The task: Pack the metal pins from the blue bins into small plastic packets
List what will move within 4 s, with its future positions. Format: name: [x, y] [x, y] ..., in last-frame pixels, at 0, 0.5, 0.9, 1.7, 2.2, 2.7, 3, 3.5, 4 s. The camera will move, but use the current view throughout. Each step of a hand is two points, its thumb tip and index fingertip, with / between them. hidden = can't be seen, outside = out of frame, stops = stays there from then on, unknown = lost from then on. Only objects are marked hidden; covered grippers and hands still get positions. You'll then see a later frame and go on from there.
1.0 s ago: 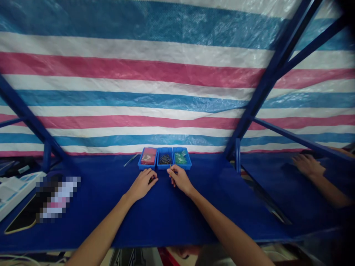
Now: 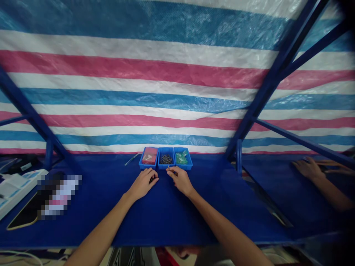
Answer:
single metal pin: [168, 169] [171, 167] [170, 170] [171, 167] [169, 166] [172, 168] [174, 163] [178, 162] [175, 164]
left hand: [159, 178]/[157, 179] [159, 178]/[157, 179] [159, 179]/[158, 178] [158, 178]/[157, 178] [158, 177]/[157, 178] [156, 178]/[156, 162] [157, 177]/[157, 162] stops
right hand: [168, 171]/[166, 171] [173, 165]/[170, 167] [169, 169]/[171, 170] [171, 166]/[171, 172] [169, 168]/[172, 172] [172, 166]/[171, 170] [174, 165]/[172, 168] [179, 163]/[176, 164] [176, 164]/[175, 168]

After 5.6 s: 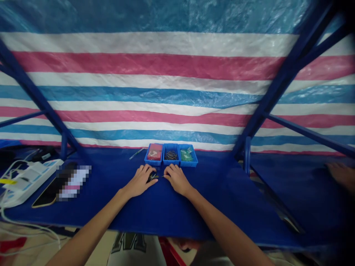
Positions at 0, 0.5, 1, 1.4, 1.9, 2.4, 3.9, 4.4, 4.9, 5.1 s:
single metal pin: [163, 176] [171, 165] [174, 165] [171, 169] [175, 165] [173, 165] [177, 163] [176, 159] [163, 173] [163, 175]
left hand: [158, 179]/[159, 173] [165, 174]/[168, 176] [159, 183]/[162, 169] [163, 179]/[167, 171] [162, 176]/[167, 172] [162, 176]/[166, 173] [162, 176]/[166, 175] [161, 176]/[165, 170] [160, 174]/[162, 173] [160, 174]/[162, 173]
right hand: [166, 174]/[166, 176] [174, 165]/[172, 166] [177, 162]/[174, 164] [174, 165]/[172, 170] [175, 163]/[174, 162] [175, 164]/[173, 166] [180, 161]/[179, 171] [176, 160]/[175, 159] [166, 176]/[163, 174] [167, 175]/[166, 176]

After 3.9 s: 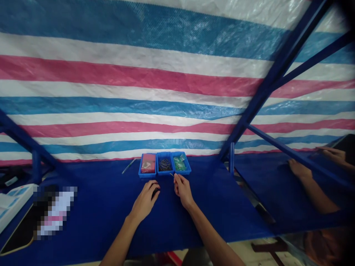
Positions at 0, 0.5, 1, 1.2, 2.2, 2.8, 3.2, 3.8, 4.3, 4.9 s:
single metal pin: [172, 175] [171, 172] [158, 187] [158, 188] [162, 187] [163, 182] hidden hidden hidden [171, 180]
right hand: [175, 174]/[174, 183] [171, 174]/[169, 171] [161, 190]/[158, 188] [162, 188]/[162, 189] [168, 185]/[165, 183] [170, 182]/[165, 182] [167, 183]/[166, 183] [168, 183]/[167, 180] [169, 182]/[167, 177] [172, 178]/[172, 180]

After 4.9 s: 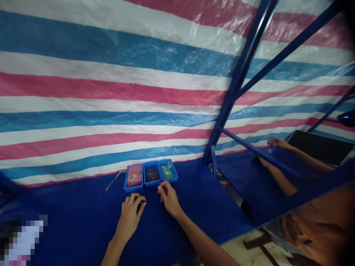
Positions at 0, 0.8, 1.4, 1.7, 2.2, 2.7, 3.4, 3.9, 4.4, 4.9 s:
single metal pin: [159, 190] [160, 187] [145, 201] [146, 201] [155, 191] [155, 193] [155, 193] [155, 193] [157, 190] [154, 190]
right hand: [159, 187]/[159, 190] [161, 184]/[162, 193] [150, 203]/[148, 201] [150, 200]/[150, 202] [158, 191]/[158, 192] [157, 192]/[155, 190] [159, 188]/[155, 190] [155, 194]/[154, 188] [159, 188]/[157, 187] [156, 190]/[157, 195]

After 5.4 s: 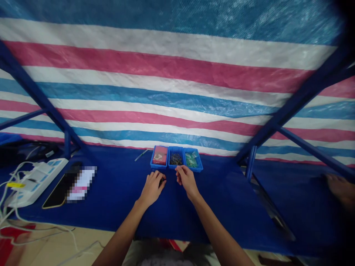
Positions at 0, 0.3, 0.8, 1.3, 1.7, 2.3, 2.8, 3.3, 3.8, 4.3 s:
single metal pin: [177, 168] [174, 174] [168, 180] [168, 180] [177, 176] [177, 173] [177, 172] [176, 173] [177, 173] [170, 177]
right hand: [178, 166]/[177, 169] [174, 172]/[173, 173] [171, 180]/[169, 181] [171, 180]/[170, 181] [178, 173]/[175, 175] [178, 172]/[176, 173] [179, 171]/[176, 173] [179, 171]/[175, 173] [179, 171]/[175, 173] [175, 176]/[171, 177]

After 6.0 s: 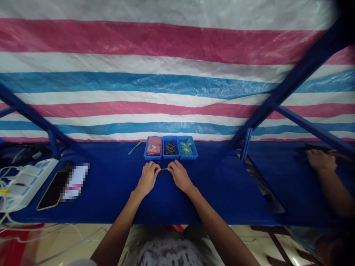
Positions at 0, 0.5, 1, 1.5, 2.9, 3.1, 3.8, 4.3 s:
single metal pin: [164, 169] [164, 169] [164, 170] [163, 169] [169, 164] stops

